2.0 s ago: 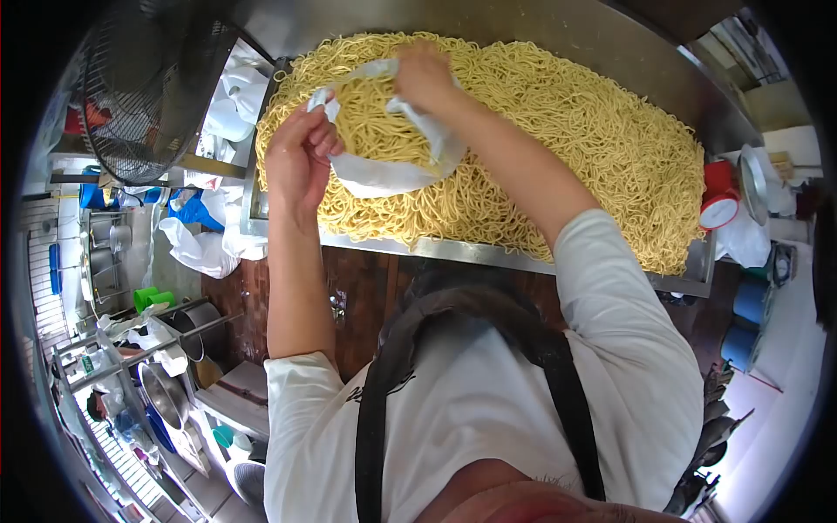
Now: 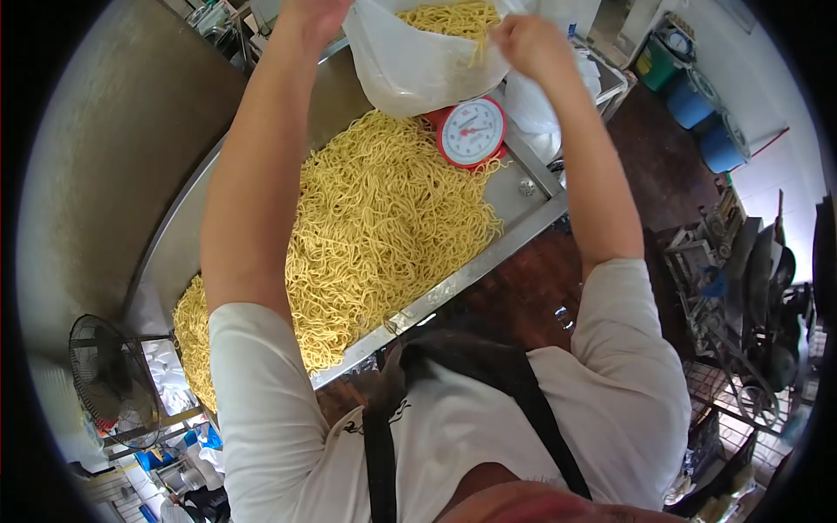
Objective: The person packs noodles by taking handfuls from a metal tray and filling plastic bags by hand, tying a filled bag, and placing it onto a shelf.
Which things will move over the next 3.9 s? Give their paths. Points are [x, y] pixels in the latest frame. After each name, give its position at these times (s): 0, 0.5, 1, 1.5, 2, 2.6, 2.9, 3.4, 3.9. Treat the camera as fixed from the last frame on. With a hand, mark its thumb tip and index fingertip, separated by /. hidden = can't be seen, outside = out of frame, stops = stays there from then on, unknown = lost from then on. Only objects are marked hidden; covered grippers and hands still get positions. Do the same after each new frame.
white plastic bag of noodles: [429, 52] [432, 65] [435, 78] [443, 41] stops
handful of yellow noodles: hidden hidden hidden hidden hidden [188, 272] [214, 206] [250, 183] [280, 131]

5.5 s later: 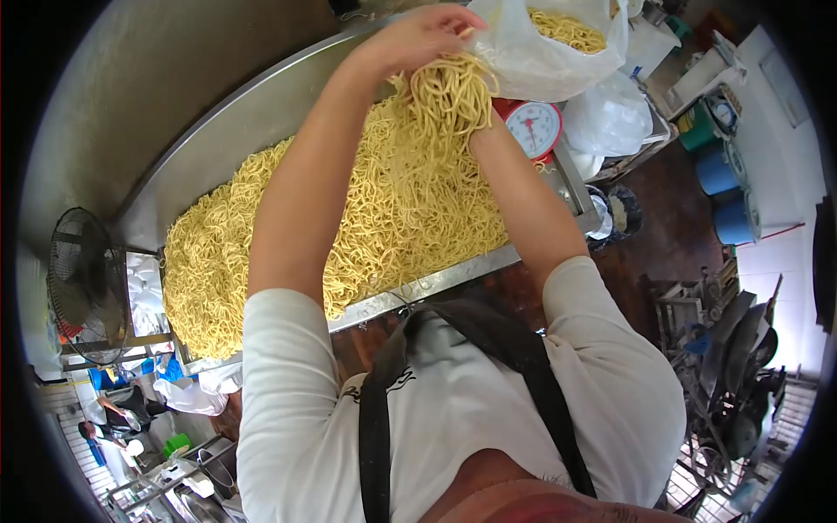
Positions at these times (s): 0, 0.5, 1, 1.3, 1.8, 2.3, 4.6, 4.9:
white plastic bag of noodles: [549, 46] [549, 46] [550, 45] [546, 39] [528, 50] [528, 53] hidden [464, 137]
handful of yellow noodles: [447, 102] [537, 25] outside outside [546, 44] [534, 19] hidden hidden
left hand: [470, 35]/[478, 36] [394, 177]/[389, 179] outside outside outside outside unknown
right hand: [451, 48]/[421, 51] outside outside outside [514, 21]/[499, 3] outside unknown

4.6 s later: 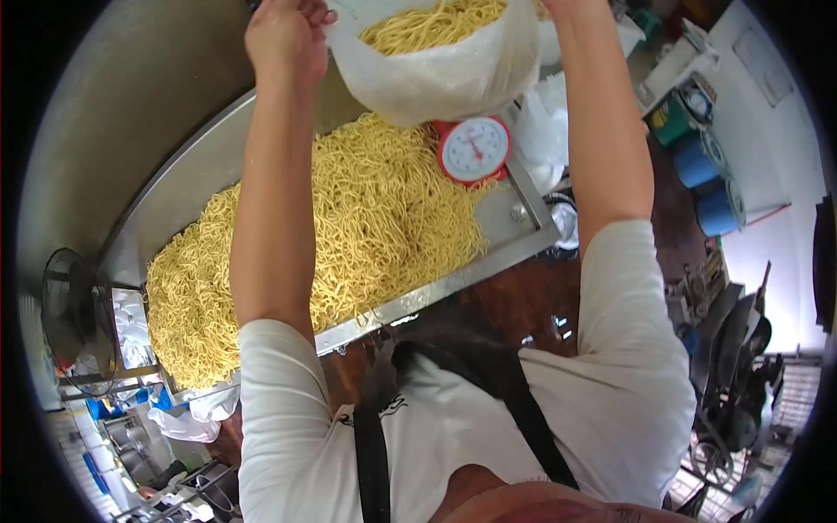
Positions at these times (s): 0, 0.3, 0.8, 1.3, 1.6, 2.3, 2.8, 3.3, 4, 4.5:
white plastic bag of noodles: hidden [345, 195] [333, 329] [336, 351] [330, 353] [355, 326] [300, 351] [319, 350] [328, 329] [320, 347]

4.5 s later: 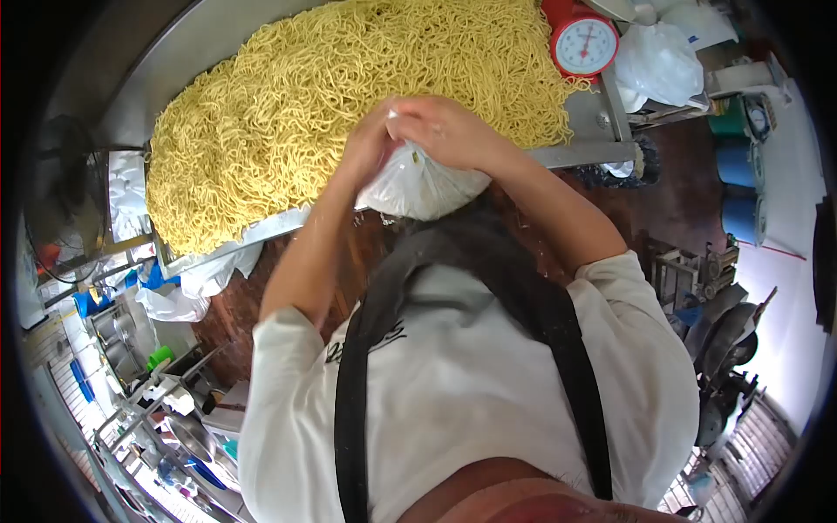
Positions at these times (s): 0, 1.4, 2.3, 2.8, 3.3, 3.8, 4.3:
white plastic bag of noodles: [421, 177] [457, 154] [603, 253] [664, 422] [659, 494] [645, 490] hidden
left hand: [401, 108]/[406, 110] [428, 158]/[429, 136] [608, 239]/[602, 232] [681, 419]/[678, 415] [675, 500]/[672, 498] [658, 495]/[655, 494] [540, 479]/[523, 482]
right hand: [396, 124]/[410, 134] [440, 117]/[438, 121] [621, 341]/[625, 333] [630, 437]/[628, 436] [645, 492]/[633, 498] [590, 478]/[584, 479] [543, 464]/[531, 466]

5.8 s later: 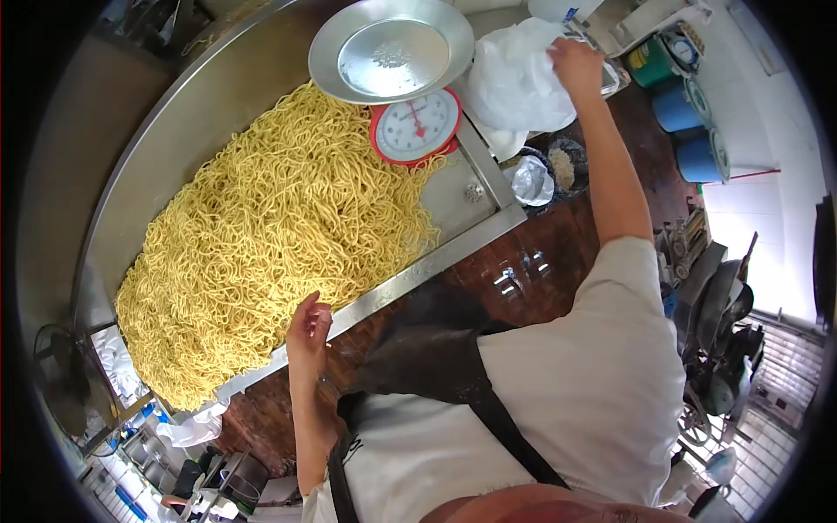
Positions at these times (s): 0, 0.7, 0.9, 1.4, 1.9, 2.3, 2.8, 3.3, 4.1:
empty white plastic bag: [521, 72] [403, 129] [305, 237] [232, 378] [214, 395] [209, 394] [195, 391] [161, 388] [148, 351]
left hand: [328, 313]/[320, 296] [382, 176]/[389, 156] [301, 242]/[298, 226] [223, 379]/[225, 375] [212, 405]/[215, 404] [217, 412]/[214, 409] [171, 401]/[172, 402] [162, 396]/[152, 390] [148, 387]/[150, 379]
right hand: [551, 52]/[555, 51] [412, 245]/[411, 225] [379, 291]/[374, 264] [236, 365]/[234, 345] [225, 391]/[223, 382] [218, 400]/[218, 387] [219, 367]/[227, 366] [174, 404]/[161, 383] [201, 280]/[194, 262]

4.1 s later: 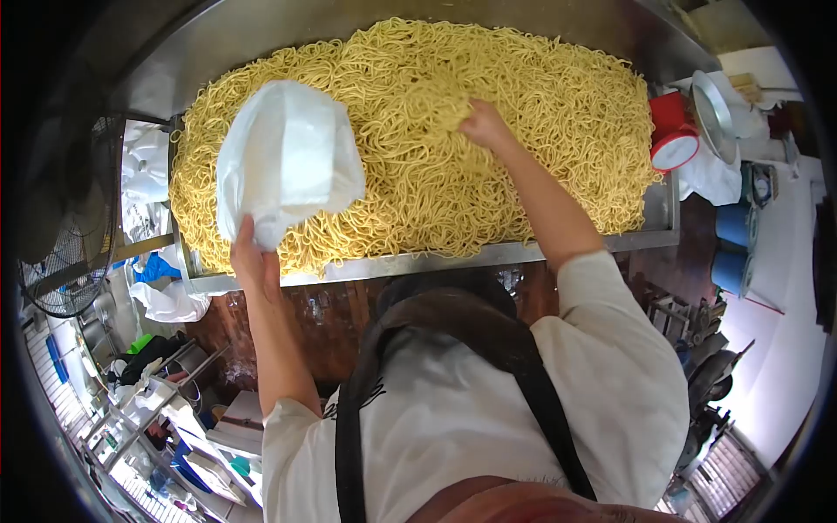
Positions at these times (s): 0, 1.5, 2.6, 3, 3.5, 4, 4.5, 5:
empty white plastic bag: [288, 157] [268, 205] [286, 183] [293, 179] [293, 186] [299, 180] [298, 174] [311, 154]
small white scrap: hidden hidden [486, 129] [491, 127] [496, 126] [501, 124] [582, 170] hidden
left hand: [245, 215]/[250, 204] [213, 251]/[215, 240] [239, 213]/[234, 204] [243, 209]/[239, 200] [249, 220]/[246, 210] [257, 213]/[252, 205] [255, 206]/[249, 196] [266, 159]/[268, 155]
right hand: [459, 121]/[458, 98] [477, 134]/[461, 126] [517, 129]/[509, 116] [564, 110]/[560, 109] [559, 122]/[556, 115] [506, 125]/[505, 121] [590, 177]/[590, 177] [630, 341]/[631, 344]

